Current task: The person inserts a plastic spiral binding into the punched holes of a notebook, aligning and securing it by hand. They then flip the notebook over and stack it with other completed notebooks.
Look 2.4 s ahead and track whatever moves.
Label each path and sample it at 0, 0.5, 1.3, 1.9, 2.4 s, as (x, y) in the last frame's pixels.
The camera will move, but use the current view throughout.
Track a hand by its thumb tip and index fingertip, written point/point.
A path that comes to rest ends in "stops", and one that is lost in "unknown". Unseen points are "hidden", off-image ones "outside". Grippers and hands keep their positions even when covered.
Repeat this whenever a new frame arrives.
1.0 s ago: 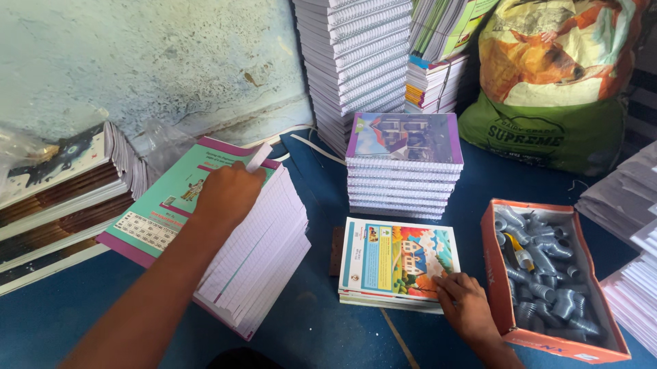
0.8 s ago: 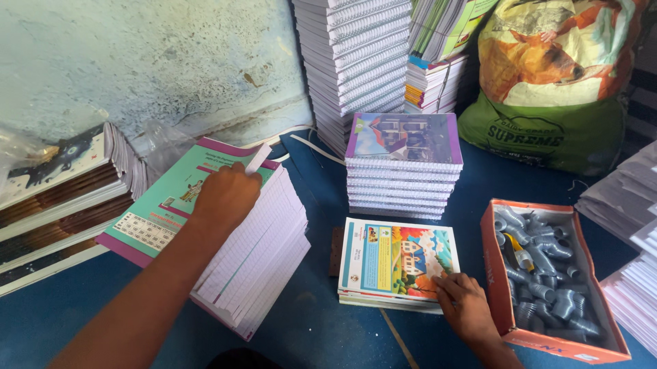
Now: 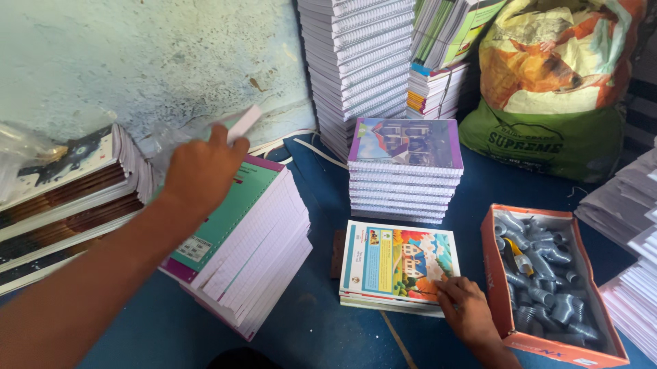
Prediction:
teal and purple punched notebook: (236, 129) (274, 199) (426, 276) (426, 306) (425, 311)
left hand: (227, 156)/(232, 148) (281, 140)/(307, 115) (380, 263)/(361, 205) (380, 309)/(372, 284) (380, 314)/(364, 286)
right hand: (440, 294)/(438, 284) (450, 284)/(449, 271) (450, 295)/(454, 272) (444, 326)/(453, 306) (449, 322)/(456, 305)

